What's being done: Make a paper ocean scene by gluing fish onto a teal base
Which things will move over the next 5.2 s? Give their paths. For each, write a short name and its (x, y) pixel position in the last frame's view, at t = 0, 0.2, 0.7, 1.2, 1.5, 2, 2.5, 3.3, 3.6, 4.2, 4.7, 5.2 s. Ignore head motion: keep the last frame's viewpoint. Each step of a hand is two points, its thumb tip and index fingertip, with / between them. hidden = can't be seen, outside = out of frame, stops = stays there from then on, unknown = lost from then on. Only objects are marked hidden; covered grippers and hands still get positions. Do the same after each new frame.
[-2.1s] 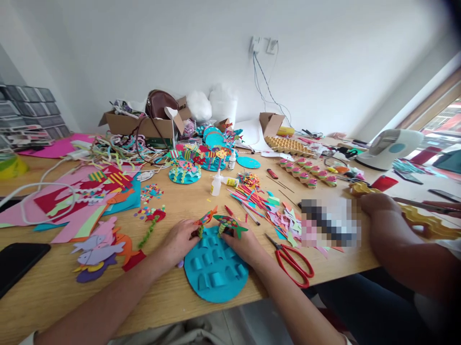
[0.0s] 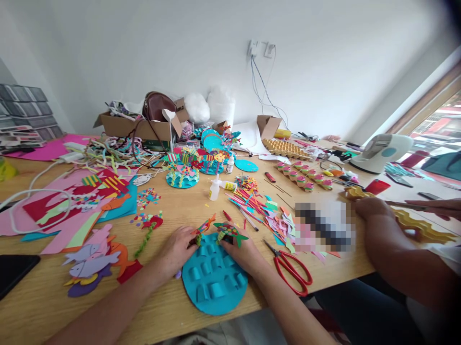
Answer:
teal round paper base with wave loops: (215, 275) (215, 275) (215, 275) (212, 267) (205, 250) (200, 233) stops
orange paper fish on pipe-cleaner stem: (206, 226) (206, 226) (206, 226) (204, 223) (196, 211) (190, 198) stops
green and red paper fish on pipe-cleaner stem: (230, 231) (230, 231) (230, 231) (228, 226) (219, 214) (211, 200) stops
left hand: (196, 244)/(201, 243) (197, 244)/(203, 242) (197, 243)/(202, 241) (194, 239)/(200, 235) (189, 227)/(192, 228) (185, 214)/(186, 216) stops
right hand: (223, 240)/(216, 231) (223, 239)/(215, 229) (223, 239)/(215, 229) (219, 234)/(214, 232) (213, 225)/(209, 218) (208, 212)/(206, 212) stops

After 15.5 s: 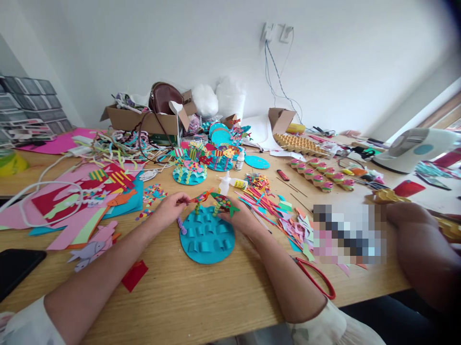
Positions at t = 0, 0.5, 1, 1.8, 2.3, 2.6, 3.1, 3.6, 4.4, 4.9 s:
yellow paper fish on purple pipe-cleaner stem: (181, 225) (179, 220) (182, 226) (178, 216) (172, 218) (169, 220) (170, 223) (182, 231) (190, 229) (172, 234)
left hand: (188, 205)/(191, 204) (183, 201)/(185, 200) (196, 212)/(193, 208) (179, 202)/(182, 200) (175, 203)/(176, 201) (171, 205)/(172, 203) (157, 205)/(160, 199) (168, 214)/(170, 210) (156, 213)/(159, 204) (169, 231)/(168, 222)
right hand: (219, 215)/(216, 199) (226, 210)/(219, 200) (230, 215)/(224, 207) (201, 255)/(193, 256) (191, 235)/(181, 224) (188, 229)/(192, 233) (186, 235)/(190, 235) (172, 242)/(181, 231) (184, 228)/(187, 232) (223, 202)/(214, 204)

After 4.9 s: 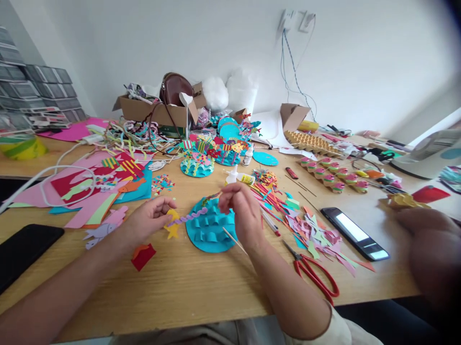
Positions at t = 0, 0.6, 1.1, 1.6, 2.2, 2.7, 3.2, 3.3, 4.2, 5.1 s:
orange paper fish on pipe-cleaner stem: (212, 196) (212, 196) (212, 196) (212, 196) (212, 196) (212, 196) (218, 179) (216, 179) (206, 181) (206, 182)
thin wooden stick: (238, 243) (238, 243) (271, 266) (310, 291) (291, 272) (245, 229) (240, 219) (241, 218) (253, 224) (237, 212)
left hand: (176, 219)/(176, 210) (218, 260)/(242, 252) (261, 258)/(272, 271) (283, 276)/(286, 278) (205, 220)/(211, 224) (199, 204)/(212, 203) (196, 201)/(211, 198) (200, 200)/(210, 199) (201, 204)/(207, 201) (201, 204)/(207, 201)
right hand: (232, 193)/(223, 195) (301, 155)/(267, 167) (330, 162)/(286, 180) (298, 266)/(294, 255) (303, 280)/(287, 275) (245, 236)/(237, 232) (244, 227)/(234, 226) (246, 227)/(237, 227) (256, 233)/(245, 231) (241, 217)/(232, 220)

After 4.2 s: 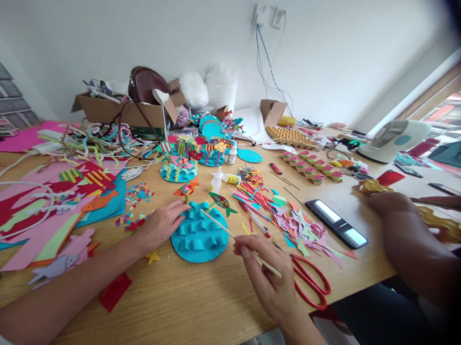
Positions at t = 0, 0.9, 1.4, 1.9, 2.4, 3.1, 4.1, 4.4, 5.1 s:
thin wooden stick: (239, 241) (222, 227) (225, 229) (226, 232) (227, 232) (226, 235) (221, 237) (222, 238) (235, 241)
right hand: (244, 246)/(233, 245) (228, 229)/(218, 233) (229, 234)/(219, 235) (231, 236)/(221, 238) (231, 237)/(221, 238) (230, 240)/(220, 241) (225, 245)/(213, 245) (226, 247)/(213, 246) (243, 250)/(230, 250)

